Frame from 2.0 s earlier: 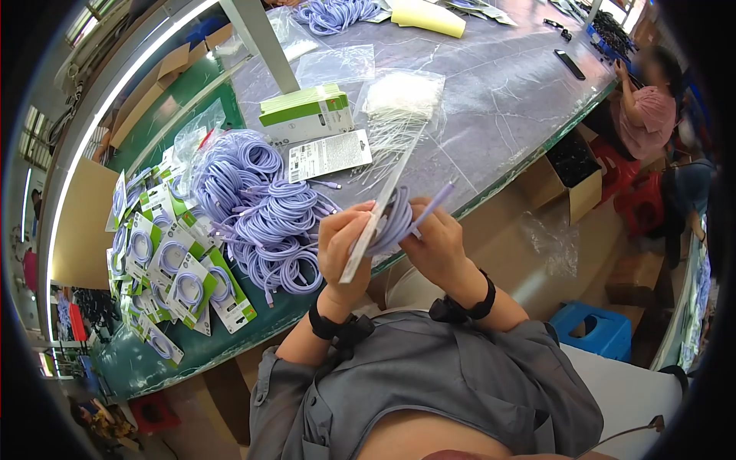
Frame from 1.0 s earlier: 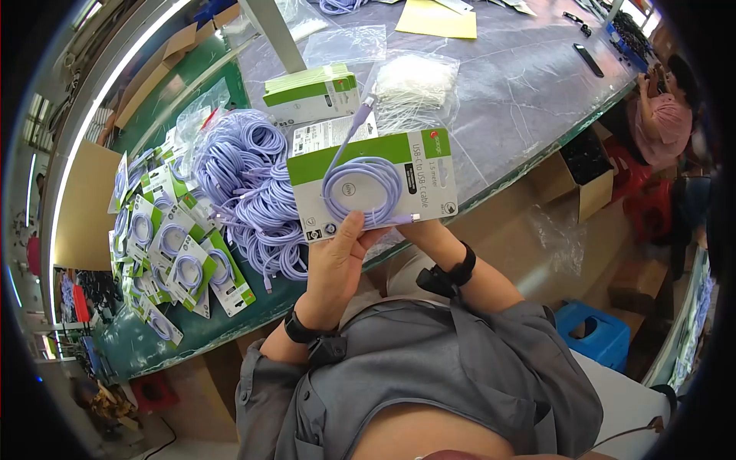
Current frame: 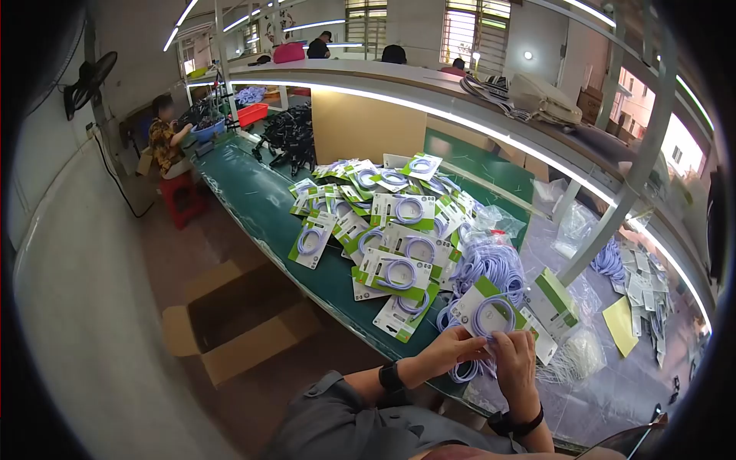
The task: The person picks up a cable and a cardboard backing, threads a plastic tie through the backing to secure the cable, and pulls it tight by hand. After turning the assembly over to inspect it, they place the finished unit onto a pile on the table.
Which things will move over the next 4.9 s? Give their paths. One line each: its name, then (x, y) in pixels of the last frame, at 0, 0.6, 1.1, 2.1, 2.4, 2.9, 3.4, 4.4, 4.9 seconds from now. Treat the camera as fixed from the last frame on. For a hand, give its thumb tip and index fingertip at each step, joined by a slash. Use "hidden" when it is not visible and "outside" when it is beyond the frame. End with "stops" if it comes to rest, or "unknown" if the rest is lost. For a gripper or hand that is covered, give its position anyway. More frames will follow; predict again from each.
green and white backing card: (488, 313) (467, 315) (472, 316) (475, 326) (476, 328) (490, 325) (511, 353) (515, 379) (518, 387)
coiled lavender cable: (495, 319) (471, 321) (474, 322) (479, 334) (481, 333) (487, 324) (514, 346) (509, 381) (515, 399)
left hand: (481, 339)/(490, 335) (460, 341)/(461, 332) (463, 333)/(462, 319) (470, 344)/(471, 339) (470, 348)/(472, 341) (476, 339)/(484, 331) (502, 357)/(509, 353) (497, 333)/(505, 344) (509, 381)/(511, 379)
right hand: (495, 349)/(499, 334) (482, 324)/(487, 309) (489, 325)/(489, 321) (493, 333)/(495, 335) (496, 328)/(500, 331) (526, 343)/(529, 334) (492, 371)/(501, 355) (537, 384)/(524, 379) (542, 371)/(531, 367)

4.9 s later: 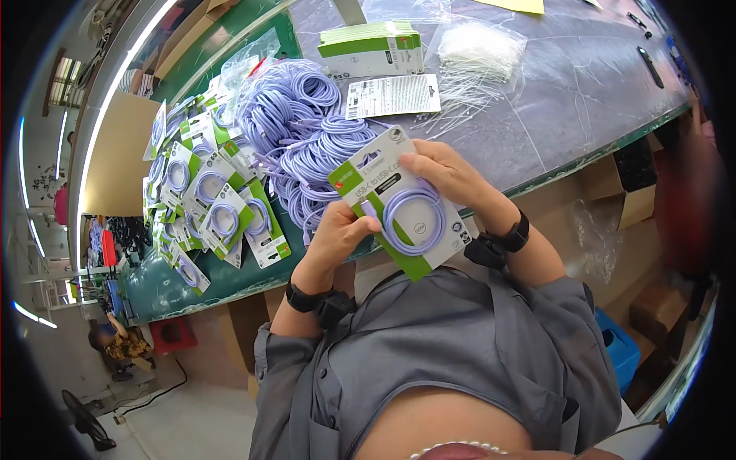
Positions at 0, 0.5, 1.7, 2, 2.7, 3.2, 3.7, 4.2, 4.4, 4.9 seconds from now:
green and white backing card: (399, 202) (375, 162) (335, 182) (348, 150) (366, 126) (372, 134) (375, 140) (366, 159) stops
coiled lavender cable: (414, 220) (393, 161) (343, 181) (342, 150) (351, 136) (363, 140) (375, 141) (384, 154) stops
white plastic zip tie: hidden hidden (428, 120) (414, 126) (379, 170) (380, 186) (374, 191) (392, 199) (390, 203) (380, 190)
left hand: (376, 212)/(384, 199) (364, 186)/(367, 168) (324, 213)/(321, 191) (321, 186)/(332, 168) (327, 171)/(354, 170) (343, 176)/(367, 163) (352, 178)/(370, 165) (368, 191)/(366, 168) (371, 193)/(367, 169) (365, 189)/(366, 170)
right hand: (406, 155)/(392, 160) (402, 199)/(395, 186) (433, 137)/(434, 133) (425, 133)/(425, 131) (393, 171)/(393, 167) (386, 175)/(381, 166) (416, 166)/(411, 144) (409, 148)/(430, 96) (411, 150)/(429, 104) (403, 203)/(392, 193)

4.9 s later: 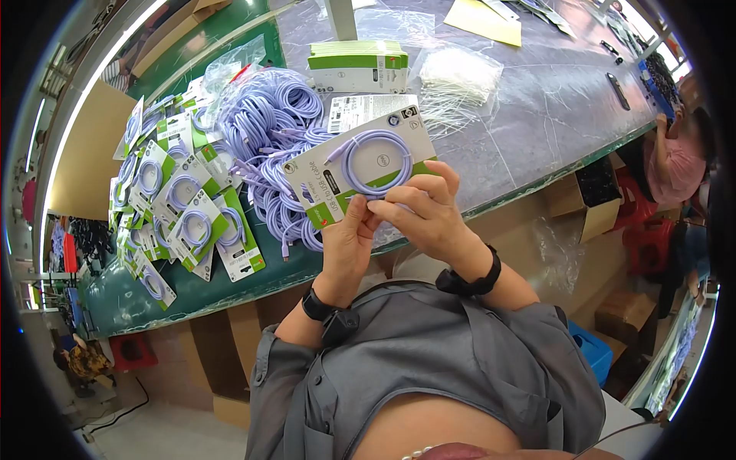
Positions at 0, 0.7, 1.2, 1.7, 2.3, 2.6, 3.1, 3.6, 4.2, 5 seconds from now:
green and white backing card: (360, 167) (409, 225) (424, 245) (427, 247) (410, 233) (424, 245) (366, 187) (404, 226) (422, 253) (360, 179)
coiled lavender cable: (377, 163) hidden hidden hidden hidden hidden (403, 188) (422, 216) (404, 202) (383, 186)
white plastic zip tie: (374, 199) (386, 184) (379, 201) (388, 210) (384, 188) (390, 198) (404, 221) (381, 196) (375, 213) (406, 228)
left hand: (355, 198)/(356, 180) (392, 236)/(385, 212) (401, 243)/(399, 224) (403, 248)/(405, 228) (397, 243)/(396, 222) (402, 249)/(401, 229) (377, 223)/(353, 199) (385, 238)/(382, 218) (399, 256)/(401, 244) (352, 219)/(342, 190)
right hand: (395, 212)/(387, 202) (395, 228)/(390, 213) (404, 202)/(383, 200) (416, 198)/(393, 200) (431, 208)/(416, 209) (468, 218)/(467, 210) (412, 228)/(421, 218) (414, 231)/(420, 215) (423, 237)/(422, 221) (421, 252)/(421, 252)

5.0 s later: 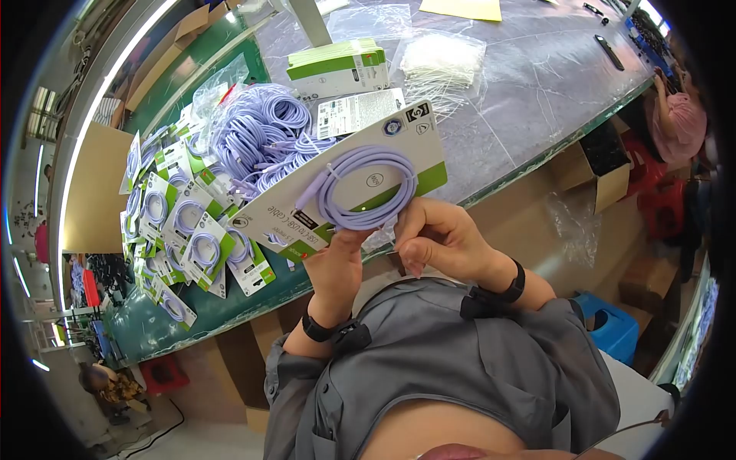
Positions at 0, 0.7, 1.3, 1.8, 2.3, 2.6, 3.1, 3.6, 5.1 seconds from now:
green and white backing card: (343, 184) (343, 193) (396, 244) (394, 247) (400, 249) (401, 245) (345, 203) (364, 190) (181, 185)
coiled lavender cable: (367, 187) (374, 184) hidden hidden hidden hidden (373, 198) (378, 192) (185, 177)
white plastic zip tie: (389, 228) (386, 216) (353, 207) (363, 211) (372, 222) (375, 223) (380, 236) (372, 237) hidden
left hand: (340, 224)/(327, 197) (353, 223)/(334, 202) (381, 247)/(369, 236) (380, 251)/(374, 240) (381, 251)/(377, 242) (382, 248)/(379, 242) (359, 230)/(350, 214) (349, 227)/(355, 205) (191, 211)/(191, 199)
right hand: (406, 251)/(408, 250) (396, 226)/(398, 219) (400, 229)/(388, 210) (398, 234)/(390, 210) (397, 243)/(391, 214) (396, 248)/(395, 215) (396, 224)/(405, 217) (385, 217)/(383, 186) (366, 199)/(364, 196)

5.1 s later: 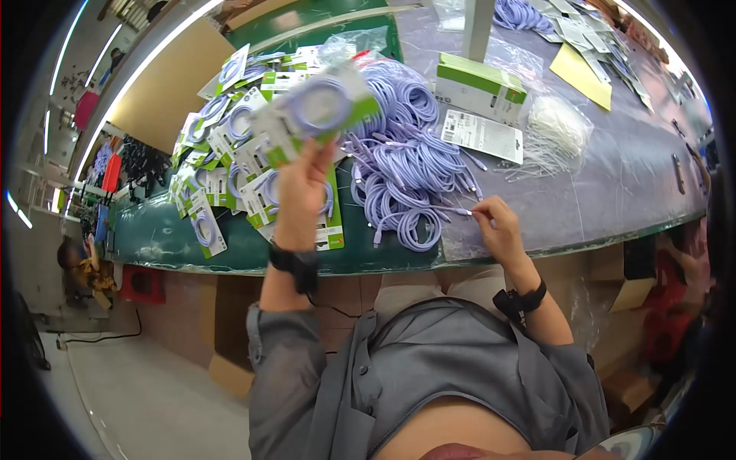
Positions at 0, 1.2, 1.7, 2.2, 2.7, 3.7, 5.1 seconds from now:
green and white backing card: (314, 112) (288, 102) (279, 102) (279, 109) stops
coiled lavender cable: (319, 107) (287, 100) (276, 101) (278, 108) stops
coiled lavender cable: hidden hidden (447, 145) (480, 117) (478, 152) (507, 204) (559, 176)
green and white backing card: (482, 137) (482, 137) (482, 137) (482, 137) (482, 137) (482, 137) (515, 167)
left hand: (309, 143)/(311, 131) (267, 122)/(279, 117) (265, 116)/(273, 110) (304, 141)/(307, 129) (461, 147)/(476, 149) (495, 192)/(492, 213) (520, 160)/(507, 160)
right hand: (476, 213)/(478, 210) (424, 210)/(425, 204) (458, 150)/(458, 141) (503, 127)/(489, 122) (503, 204)/(500, 175) (520, 209)/(507, 219) (575, 188)/(559, 185)

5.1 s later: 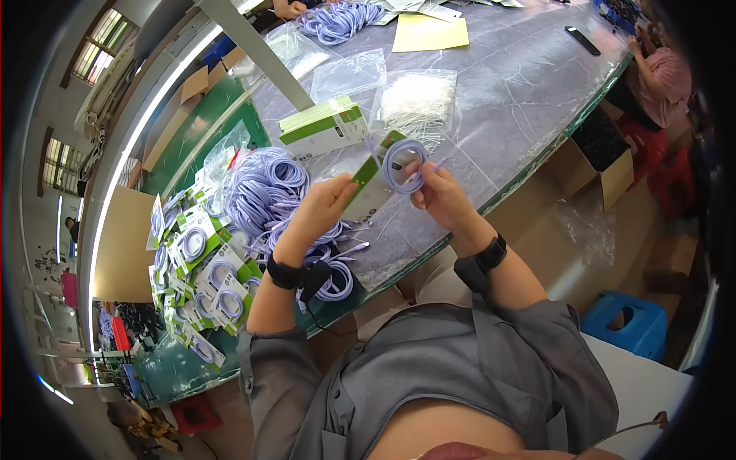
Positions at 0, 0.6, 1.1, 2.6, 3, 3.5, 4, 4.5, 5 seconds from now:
coiled lavender cable: (405, 166) (382, 181) (381, 212) (342, 229) (350, 233) (339, 240) (326, 237) (334, 210) (343, 191)
green and white backing card: (373, 182) (351, 223) (375, 224) (363, 229) (365, 236) (355, 240) (344, 237) (355, 210) (370, 186)
white plastic zip tie: hidden hidden hidden hidden hidden (391, 183) (422, 183) (429, 187) (391, 218)
left hand: (352, 184)/(345, 190) (396, 251)/(380, 220) (375, 240)/(372, 224) (352, 247)/(360, 230) (351, 248)/(356, 233) (336, 253)/(333, 238) (327, 251)/(324, 236) (333, 223)/(333, 206) (336, 206)/(353, 192)
right hand: (428, 164)/(411, 172) (407, 182)/(388, 190) (381, 205)/(380, 210) (365, 250)/(353, 242) (373, 254)/(361, 247) (401, 184)/(400, 176) (430, 202)/(436, 198) (445, 189)/(447, 185) (413, 222)/(412, 219)

